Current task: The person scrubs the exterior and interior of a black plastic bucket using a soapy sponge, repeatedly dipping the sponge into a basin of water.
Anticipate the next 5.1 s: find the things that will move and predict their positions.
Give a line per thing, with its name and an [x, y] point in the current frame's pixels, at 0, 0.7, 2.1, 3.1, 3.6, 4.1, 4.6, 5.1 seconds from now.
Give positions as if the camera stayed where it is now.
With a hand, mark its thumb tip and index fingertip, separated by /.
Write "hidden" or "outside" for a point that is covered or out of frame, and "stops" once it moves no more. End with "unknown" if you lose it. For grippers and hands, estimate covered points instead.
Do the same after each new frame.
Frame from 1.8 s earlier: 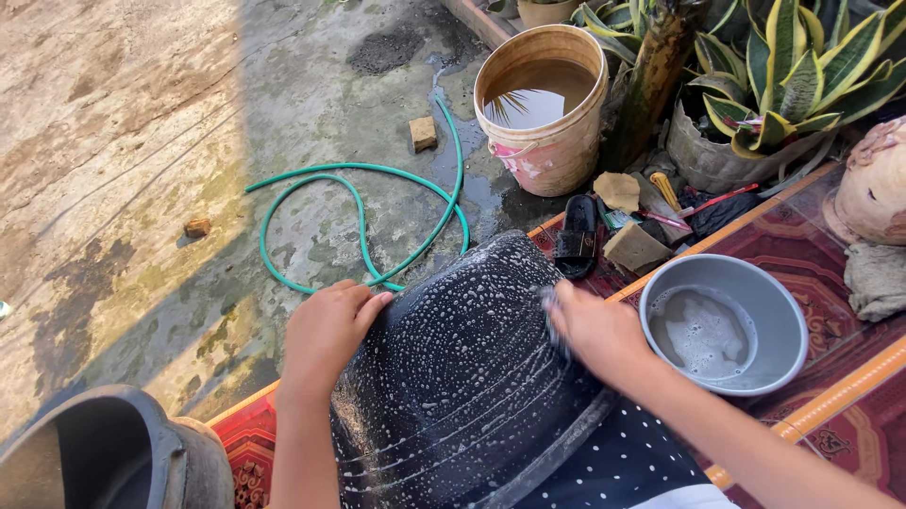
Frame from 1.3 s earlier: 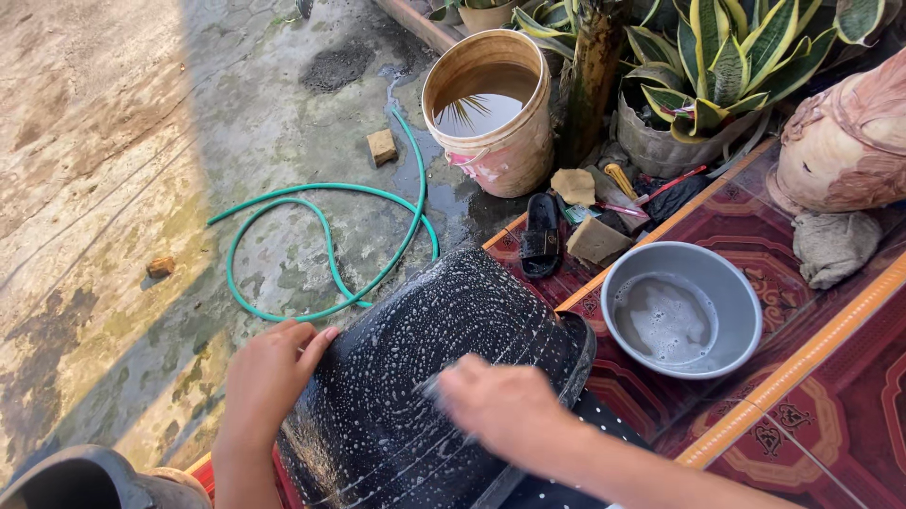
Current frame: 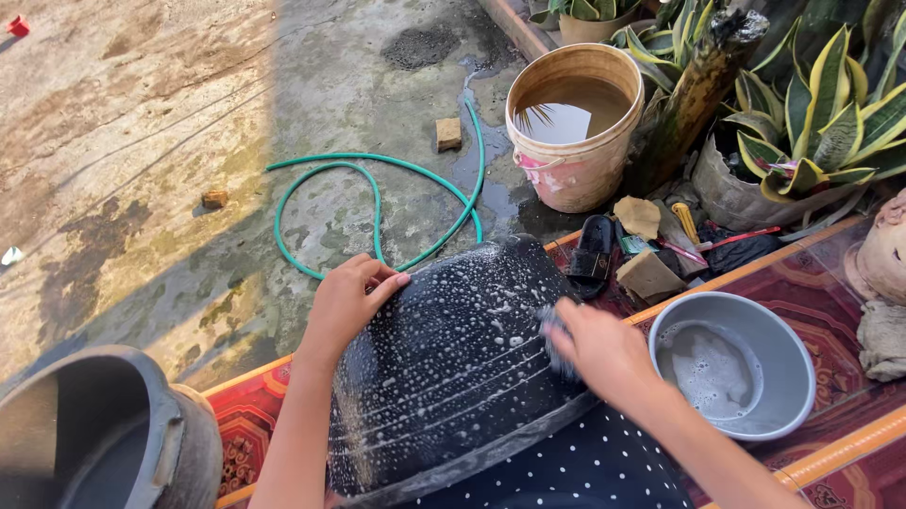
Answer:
soapy black plastic bucket: [453, 370] [460, 369] [446, 391] [450, 378] [471, 371] [465, 371] [468, 361] [454, 377]
grey scouring sponge: [556, 339] [549, 278] [452, 256] [506, 324] [403, 344] [518, 241] [561, 279] [537, 340]
left hand: [401, 281]/[390, 281] [400, 270]/[384, 278] [409, 257]/[379, 266] [407, 250]/[382, 265] [406, 242]/[381, 260] [403, 246]/[372, 267] stops
right hand: [548, 331]/[567, 322] [544, 263]/[559, 262] [452, 255]/[467, 252] [506, 327]/[520, 315] [405, 371]/[407, 353] [514, 236]/[527, 239] [559, 270]/[570, 273] [536, 343]/[550, 333]

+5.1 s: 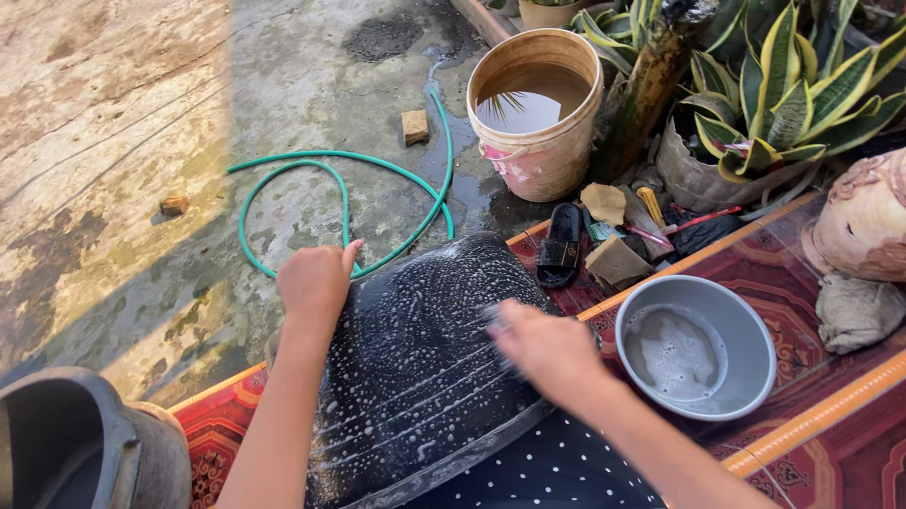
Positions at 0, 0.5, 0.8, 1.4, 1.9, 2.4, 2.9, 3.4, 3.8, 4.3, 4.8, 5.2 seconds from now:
soapy black plastic bucket: [420, 370] [425, 368] [428, 365] [455, 385] [440, 381] [436, 381] [436, 380] [455, 374] [442, 373] [432, 364] [431, 374] [430, 373]
grey scouring sponge: [495, 328] [479, 353] [557, 336] [471, 468] [390, 327] [496, 255] [500, 274] [420, 331] [413, 285] [507, 239] [542, 287] [403, 376]
left hand: [360, 245]/[334, 266] [360, 240]/[335, 264] [359, 246]/[327, 268] [349, 286]/[335, 308] [377, 245]/[369, 271] [368, 239]/[367, 274] [348, 230]/[368, 267] [314, 226]/[367, 253] [381, 260]/[367, 271] [379, 245]/[364, 257] stops
right hand: [494, 331]/[509, 320] [483, 365]/[494, 348] [567, 309]/[561, 317] [475, 449]/[484, 437] [398, 338]/[411, 328] [489, 233]/[504, 235] [486, 256]/[501, 256] [428, 354]/[439, 333] [418, 288]/[434, 285] [504, 224]/[511, 231] [531, 266]/[540, 271] [402, 402]/[417, 383]

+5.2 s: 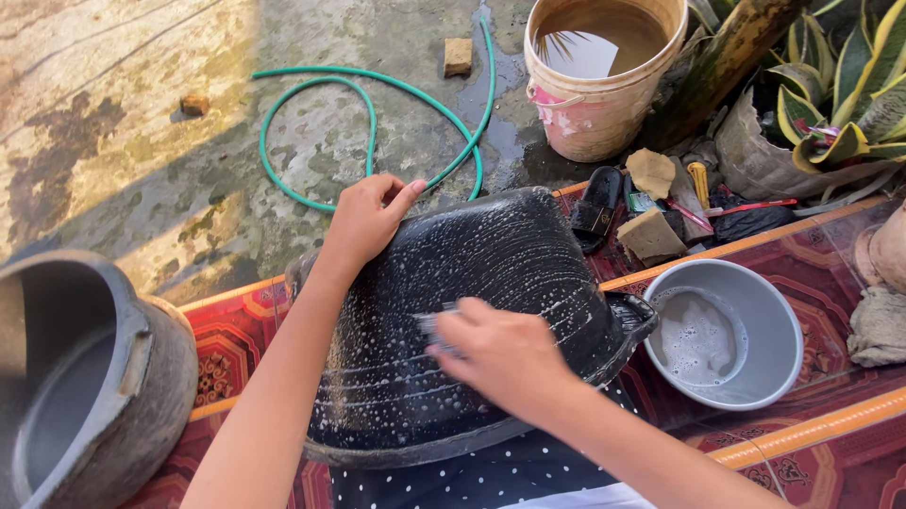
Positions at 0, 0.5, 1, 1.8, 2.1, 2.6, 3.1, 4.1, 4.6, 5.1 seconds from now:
soapy black plastic bucket: [460, 328] [446, 322] [427, 332] [433, 326] [441, 320] [424, 342] [429, 335] [441, 339] stops
grey scouring sponge: [437, 328] [407, 318] [557, 355] [484, 400] [484, 402] [482, 406] [558, 347] [523, 217] [561, 249] [527, 280]
right hand: [434, 355]/[450, 337] [409, 350]/[420, 323] [582, 375]/[550, 361] [516, 417]/[490, 421] [321, 445]/[316, 439] [533, 413]/[490, 405] [573, 358]/[570, 334] [519, 213]/[531, 206] [555, 229]/[567, 236] [529, 295]/[543, 290]

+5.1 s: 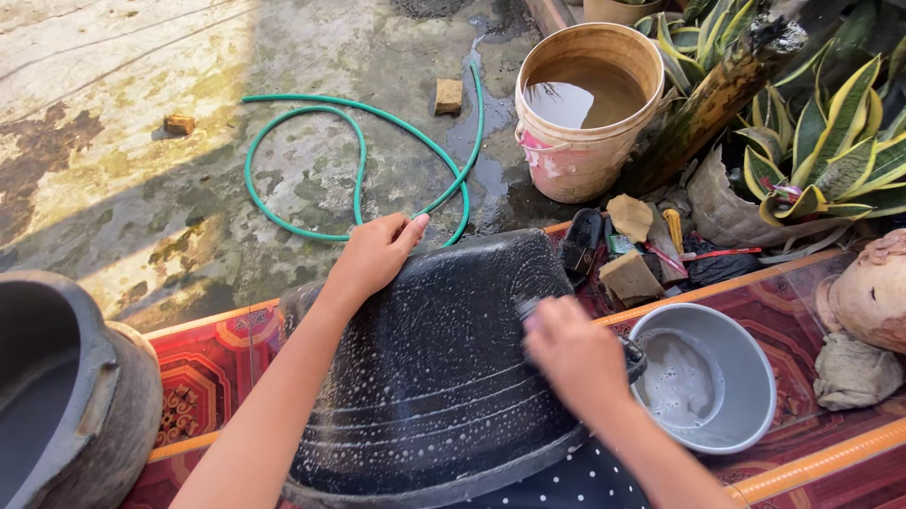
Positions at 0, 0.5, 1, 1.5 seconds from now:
soapy black plastic bucket: [446, 370] [453, 372] [460, 365] [474, 328]
grey scouring sponge: [529, 314] [425, 274] [483, 245] [522, 225]
left hand: [422, 219]/[411, 238] [375, 188]/[410, 229] [379, 187]/[414, 221] [381, 194]/[410, 216]
right hand: [531, 328]/[543, 324] [415, 304]/[422, 291] [469, 230]/[473, 227] [525, 216]/[527, 219]

